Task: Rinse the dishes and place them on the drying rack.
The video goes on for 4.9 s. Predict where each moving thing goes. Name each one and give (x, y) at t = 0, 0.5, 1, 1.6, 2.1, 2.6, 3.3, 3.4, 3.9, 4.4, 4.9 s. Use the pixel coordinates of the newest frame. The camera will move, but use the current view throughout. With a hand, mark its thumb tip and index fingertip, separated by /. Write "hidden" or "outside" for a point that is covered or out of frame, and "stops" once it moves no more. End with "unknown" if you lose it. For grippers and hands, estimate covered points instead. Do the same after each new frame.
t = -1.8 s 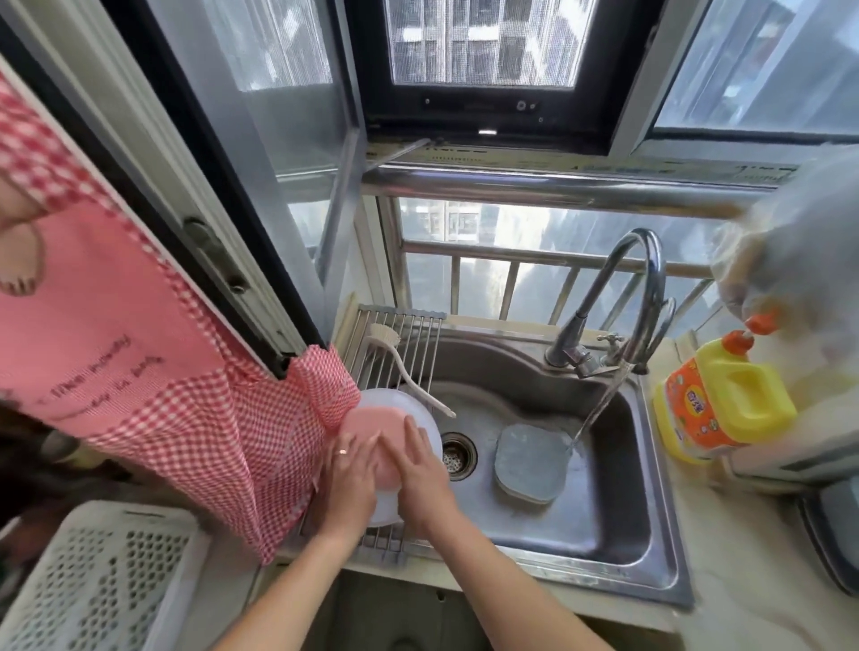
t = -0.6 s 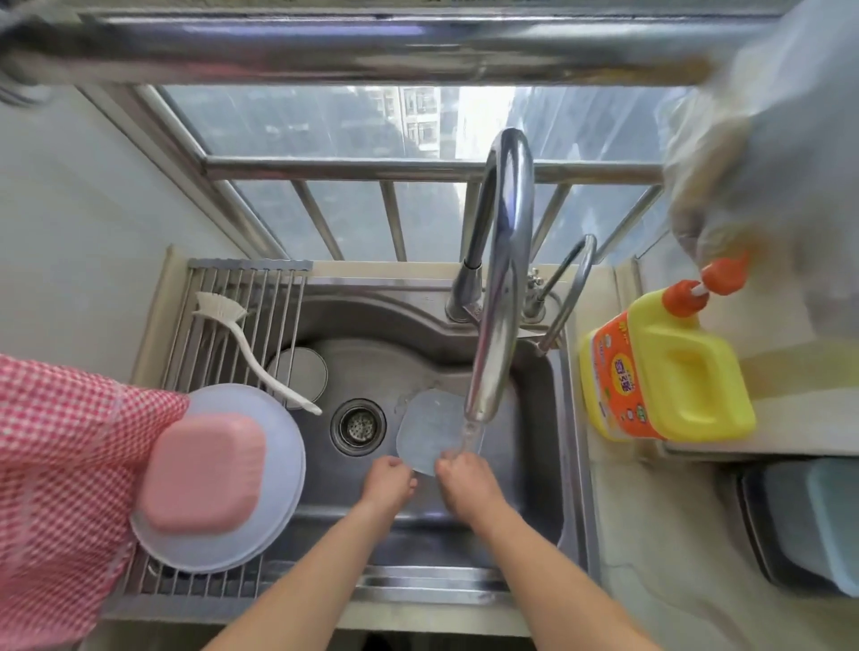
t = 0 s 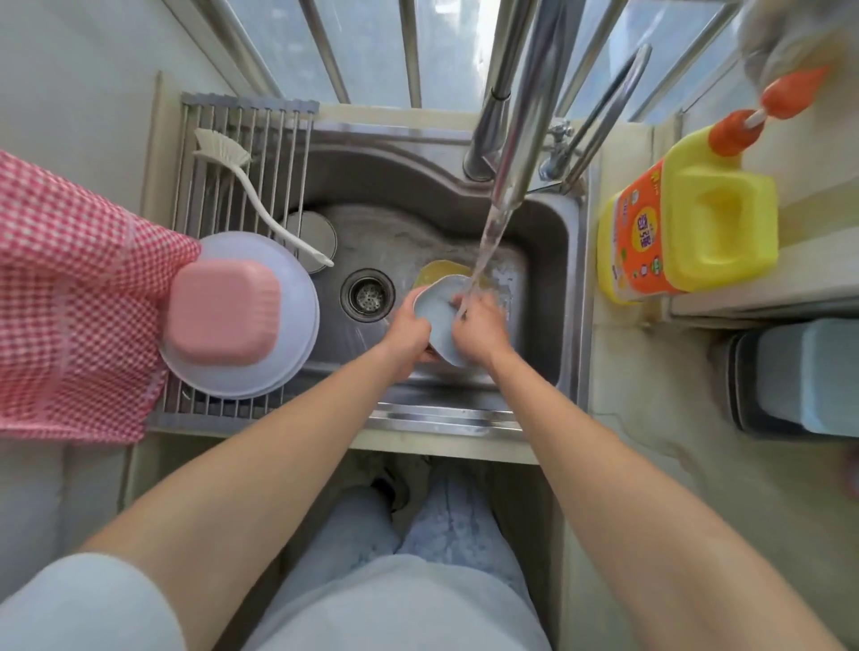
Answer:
light blue square dish: (448, 319) (450, 335) (458, 345) (462, 312) (462, 305) (449, 297) (455, 310) (450, 312) (444, 327) (448, 345) (450, 356)
left hand: (427, 331)/(439, 292) (419, 309)/(431, 301) (423, 312)/(437, 307) (410, 288)/(426, 286) (414, 281)/(429, 280) (419, 313)/(426, 277) (449, 318)/(443, 325) (447, 314)/(445, 325) (438, 319)/(450, 321) (437, 320)/(457, 325) (415, 328)/(438, 341)
right hand: (458, 321)/(450, 311) (457, 338)/(447, 313) (452, 333)/(446, 318) (427, 335)/(419, 335) (430, 331)/(421, 328) (422, 311)/(420, 319) (472, 278)/(476, 287) (461, 279)/(454, 283) (461, 295)/(467, 286) (434, 304)/(417, 287) (483, 328)/(474, 354)

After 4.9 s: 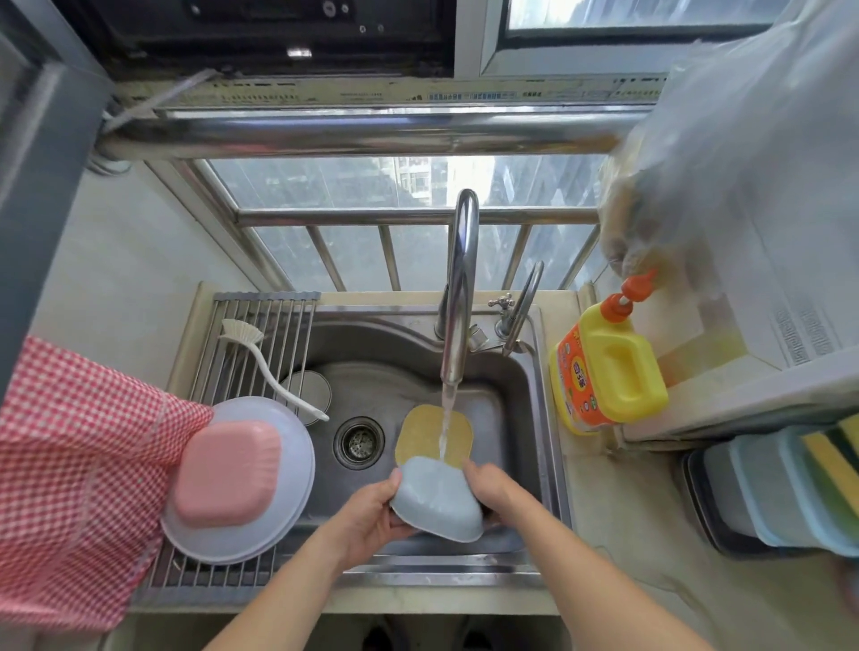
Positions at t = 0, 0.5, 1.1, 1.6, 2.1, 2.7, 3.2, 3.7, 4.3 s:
light blue square dish: (438, 498) (428, 516) (257, 467) (229, 469) (223, 474) stops
yellow square dish: (434, 439) (434, 439) (434, 439) (434, 439) (434, 439) (433, 446) (427, 452) (431, 443) (429, 464)
left hand: (403, 472)/(425, 483) (400, 504)/(400, 507) (226, 478)/(195, 459) (225, 491)/(194, 466) (370, 497)/(390, 488) (393, 484)/(400, 484) (408, 460)/(414, 441) (403, 473)/(407, 425) (405, 495)/(417, 435)
right hand: (466, 467)/(461, 494) (453, 499)/(448, 510) (268, 473)/(305, 416) (236, 477)/(252, 432) (457, 493)/(456, 493) (449, 467)/(458, 485) (459, 468)/(461, 458) (428, 458)/(421, 463) (437, 460)/(437, 445)

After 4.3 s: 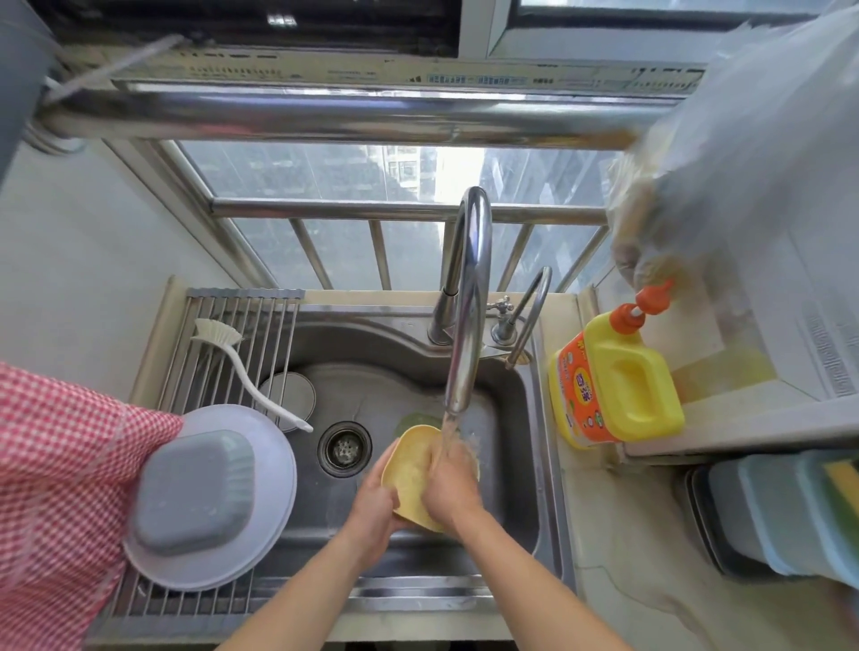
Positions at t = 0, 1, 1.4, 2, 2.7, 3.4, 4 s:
yellow square dish: (420, 477) (430, 454) (419, 451) (418, 451) (411, 486) (422, 491) (421, 496)
left hand: (395, 511)/(408, 446) (402, 482)/(405, 433) (378, 442)/(389, 425) (375, 446)/(387, 430) (382, 462)/(393, 463) (418, 513)/(408, 518) (416, 491)/(429, 496)
right hand: (429, 473)/(428, 456) (409, 459)/(430, 441) (412, 482)/(415, 487) (410, 471)/(415, 489) (418, 509)/(426, 504) (448, 500)/(445, 463) (436, 470)/(440, 459)

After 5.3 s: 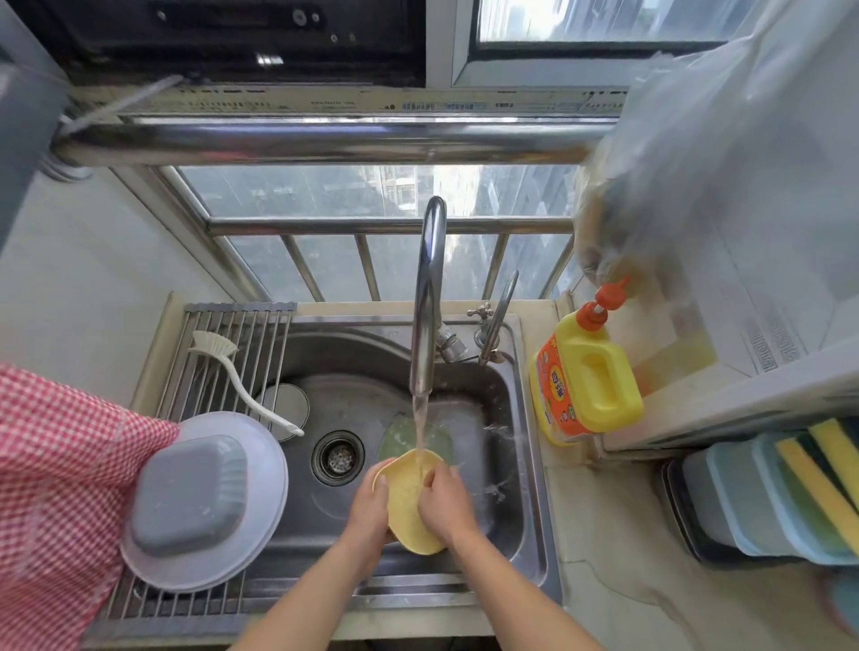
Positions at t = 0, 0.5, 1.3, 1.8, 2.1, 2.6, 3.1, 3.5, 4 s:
yellow square dish: (415, 501) (414, 505) (416, 501) (389, 504) (402, 518) (403, 533) (390, 548) (311, 496) (172, 499)
left hand: (385, 478)/(400, 467) (383, 472)/(400, 468) (389, 485)/(389, 492) (399, 471)/(406, 472) (398, 482)/(403, 487) (369, 506)/(374, 513) (357, 518)/(353, 533) (298, 504)/(267, 489) (157, 500)/(136, 508)
right hand: (432, 485)/(424, 480) (419, 491)/(416, 479) (436, 491)/(448, 468) (392, 484)/(394, 456) (408, 468)/(409, 445) (431, 506)/(433, 525) (414, 528)/(412, 534) (330, 474)/(343, 453) (181, 484)/(196, 443)

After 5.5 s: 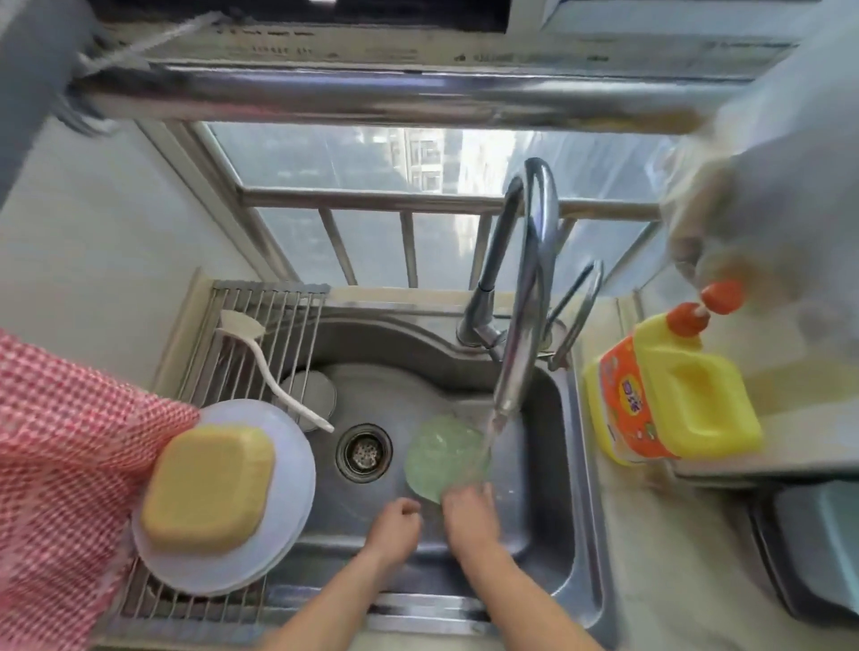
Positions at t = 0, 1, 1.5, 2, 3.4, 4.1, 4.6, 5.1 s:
green square dish: (447, 459) (444, 486) (449, 484) (442, 474) (438, 468) (462, 509) (439, 472) (436, 475)
left hand: (414, 525)/(419, 518) (434, 485)/(434, 465) (434, 495)/(438, 465) (423, 494)/(432, 461) (396, 493)/(405, 465) (460, 520)/(477, 528) (442, 499)/(453, 500) (424, 489)/(438, 482)
right hand: (458, 518)/(453, 518) (467, 482)/(459, 458) (471, 493)/(470, 460) (454, 491)/(453, 471) (454, 536)/(456, 534) (482, 510)/(465, 484) (450, 496)/(456, 457) (463, 486)/(456, 470)

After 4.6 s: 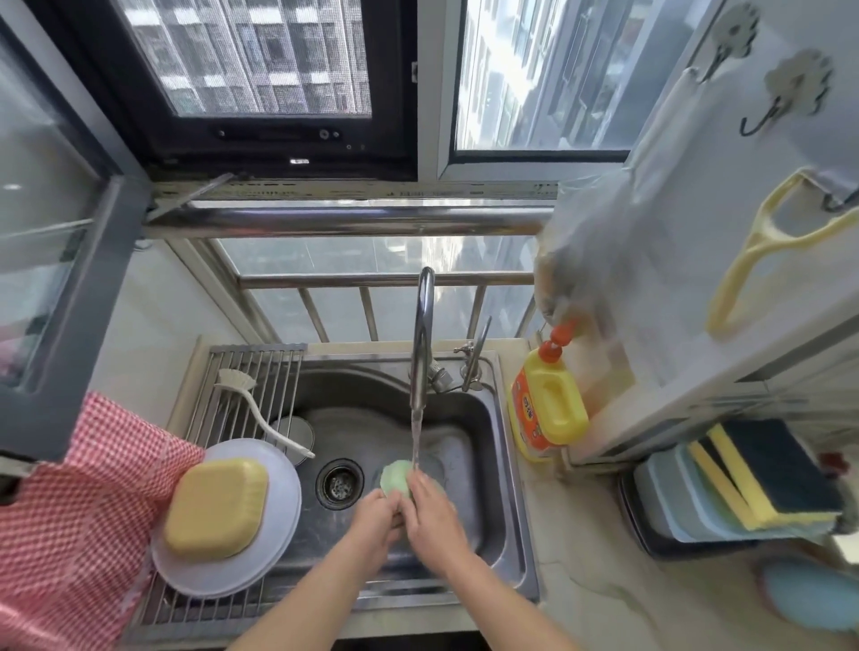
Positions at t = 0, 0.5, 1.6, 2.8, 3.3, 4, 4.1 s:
green square dish: (399, 482) (396, 485) (411, 487) (401, 502) (408, 506) (403, 539) (403, 542)
left hand: (401, 499)/(408, 499) (386, 493)/(398, 488) (401, 489)/(414, 484) (366, 503)/(378, 499) (396, 474)/(425, 502) (379, 537)/(393, 559) (379, 533)/(395, 556)
right hand: (405, 495)/(410, 467) (414, 484)/(411, 477) (403, 468)/(407, 450) (427, 468)/(428, 483) (410, 494)/(417, 495) (429, 493)/(431, 532) (429, 495)/(427, 531)

